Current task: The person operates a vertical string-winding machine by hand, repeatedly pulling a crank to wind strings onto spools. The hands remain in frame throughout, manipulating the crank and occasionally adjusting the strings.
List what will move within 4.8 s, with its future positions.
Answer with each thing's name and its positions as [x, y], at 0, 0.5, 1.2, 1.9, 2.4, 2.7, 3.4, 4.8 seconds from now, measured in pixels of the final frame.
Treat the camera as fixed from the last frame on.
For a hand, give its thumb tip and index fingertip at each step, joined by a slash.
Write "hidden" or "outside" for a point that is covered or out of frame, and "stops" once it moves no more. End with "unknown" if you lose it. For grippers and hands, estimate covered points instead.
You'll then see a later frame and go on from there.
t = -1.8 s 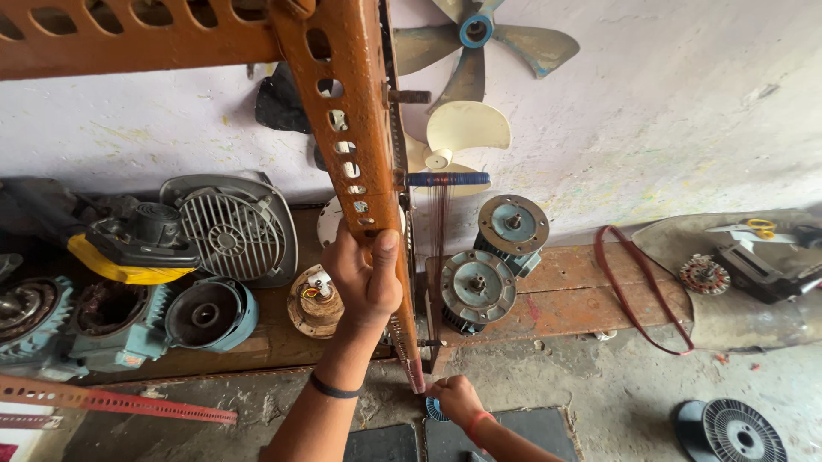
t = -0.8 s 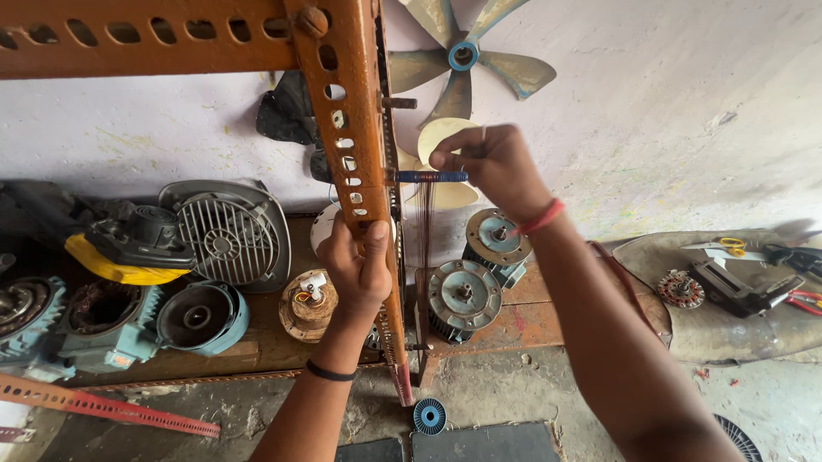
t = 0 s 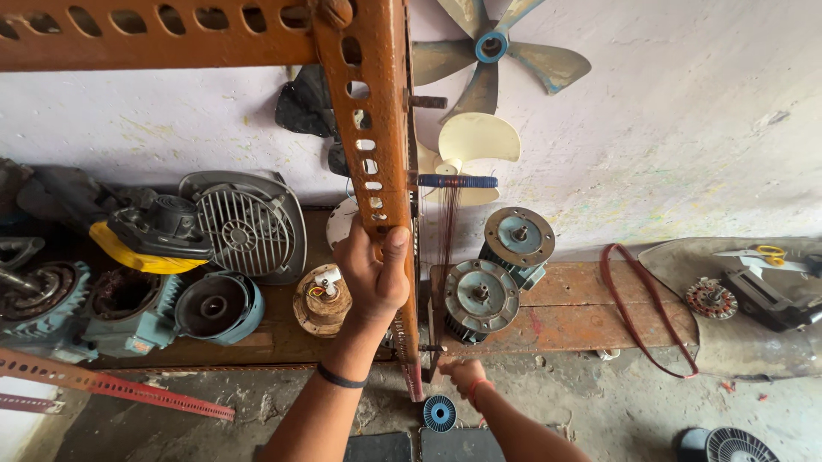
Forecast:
thin copper winding wire: [447, 257] [443, 254] [442, 261] [443, 256] [439, 258] [437, 268] [438, 259] [438, 272]
right hand: [440, 362]/[444, 369] [407, 384]/[410, 402] [459, 149]/[455, 143] [438, 337]/[443, 343] [422, 378]/[423, 390] [437, 335]/[432, 350] [436, 223]/[436, 228] [451, 310]/[451, 314]

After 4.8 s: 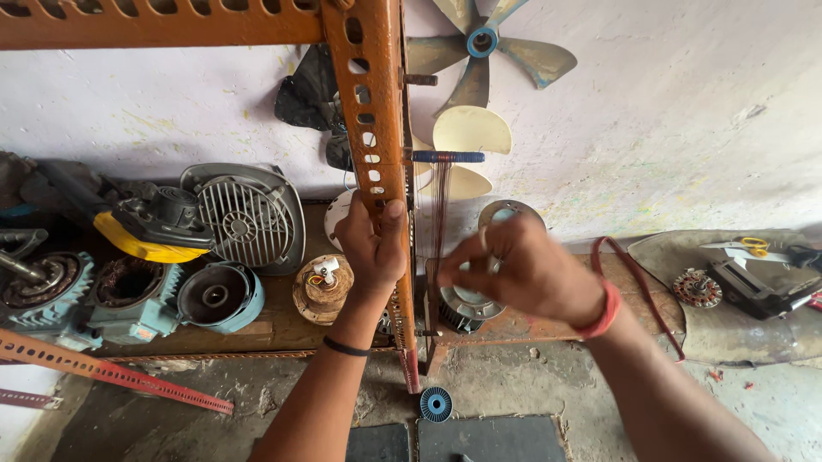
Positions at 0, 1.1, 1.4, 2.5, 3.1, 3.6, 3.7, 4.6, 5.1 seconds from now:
right hand: [450, 272]/[450, 276] [429, 338]/[434, 346] [417, 348]/[416, 359] [432, 240]/[432, 245] [424, 365]/[421, 372] [459, 271]/[441, 278] [466, 207]/[453, 206] [431, 343]/[430, 348] [418, 343]/[414, 350]

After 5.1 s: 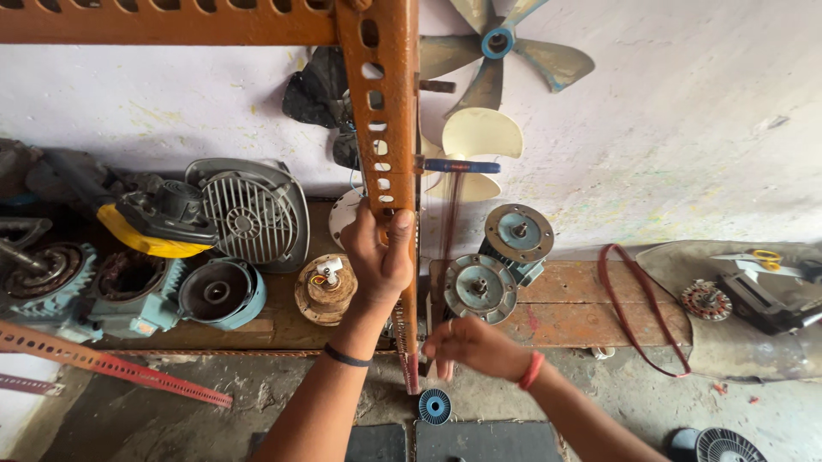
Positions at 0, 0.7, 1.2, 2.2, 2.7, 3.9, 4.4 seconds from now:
right hand: [430, 354]/[426, 360] [465, 146]/[462, 144] [446, 295]/[449, 305] [463, 301]/[452, 309] [468, 160]/[469, 155] [427, 398]/[425, 401] [458, 296]/[450, 297]

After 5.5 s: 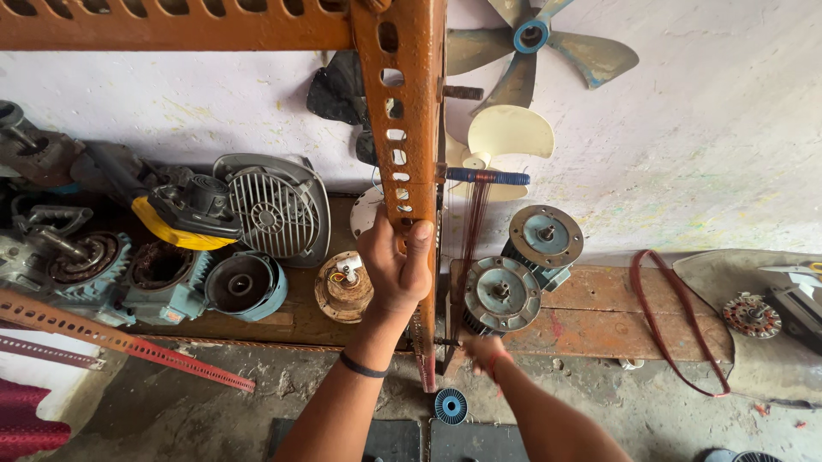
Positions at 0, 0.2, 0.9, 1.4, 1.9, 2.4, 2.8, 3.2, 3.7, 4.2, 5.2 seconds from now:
thin copper winding wire: [469, 253] [470, 252] [472, 274] [468, 251] [469, 250] [467, 254] [469, 274] [468, 255] stops
left hand: [422, 222]/[421, 208] [426, 224]/[422, 208] [423, 226]/[421, 213] [421, 224]/[416, 214] [419, 219]/[418, 206] [420, 225]/[417, 211] [420, 227]/[421, 216] [420, 228]/[417, 219] [416, 221]/[413, 207] [416, 225]/[418, 214] [392, 360]/[385, 384]
right hand: [460, 340]/[459, 348] [442, 376]/[439, 379] [496, 260]/[484, 260] [471, 213]/[468, 211] [451, 353]/[452, 360] [444, 390]/[437, 392] [501, 209]/[489, 201] [477, 198]/[474, 199] [458, 340]/[458, 343] [437, 395]/[434, 404] [489, 215]/[481, 217]

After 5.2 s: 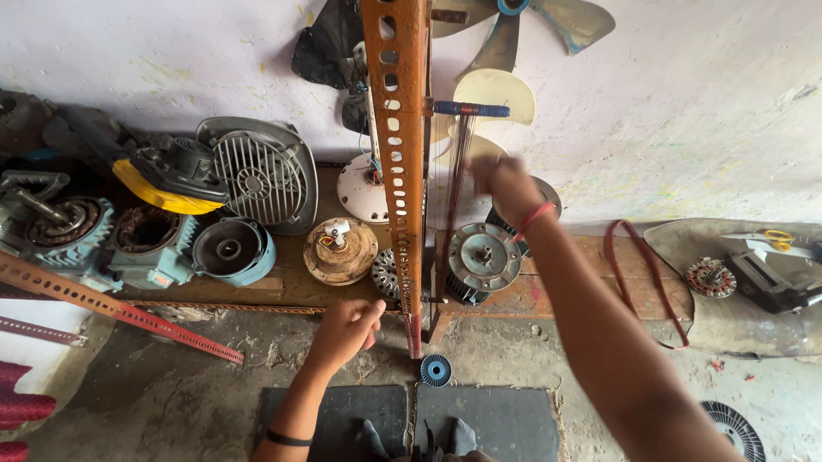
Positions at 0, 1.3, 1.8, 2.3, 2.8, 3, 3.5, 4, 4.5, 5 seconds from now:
thin copper winding wire: [451, 199] [451, 202] [451, 190] [450, 197] [451, 202] [451, 206] [460, 204] [447, 181] [453, 197] [452, 211]
left hand: [382, 303]/[376, 326] [449, 366]/[435, 346] [479, 339]/[479, 333] [465, 339]/[465, 335] [373, 170]/[367, 157] [388, 152]/[395, 158] [396, 149]/[404, 149] [386, 149]/[398, 152] stops
right hand: [474, 164]/[466, 167] [427, 326]/[423, 332] [449, 248]/[450, 260] [478, 88]/[476, 86] [452, 235]/[449, 242] [444, 277]/[445, 281] [430, 331]/[430, 336] [450, 237]/[444, 239] [470, 115]/[464, 110] [444, 302]/[440, 307]

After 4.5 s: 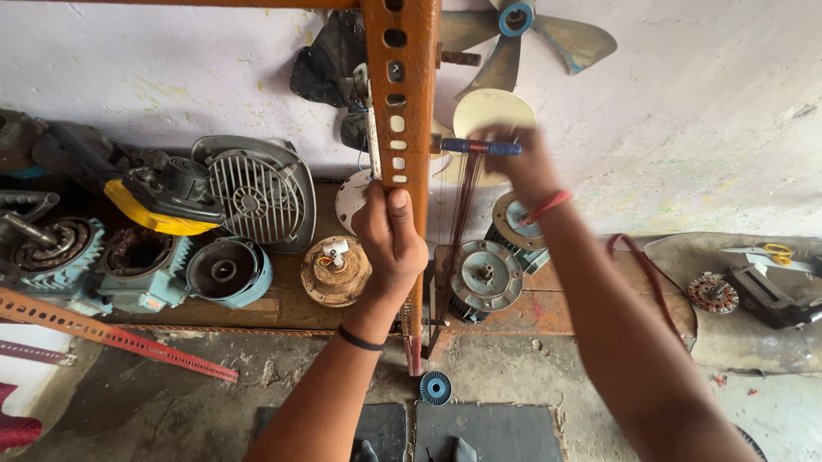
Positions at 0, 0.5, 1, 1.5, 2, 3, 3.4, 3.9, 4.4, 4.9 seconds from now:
right hand: [477, 146]/[470, 140] [447, 327]/[443, 331] [445, 338]/[434, 340] [486, 125]/[493, 117] [452, 286]/[451, 292] [466, 318]/[473, 322] [444, 323]/[448, 324] [438, 369]/[433, 371] [427, 358]/[420, 370] [481, 284]/[461, 282]

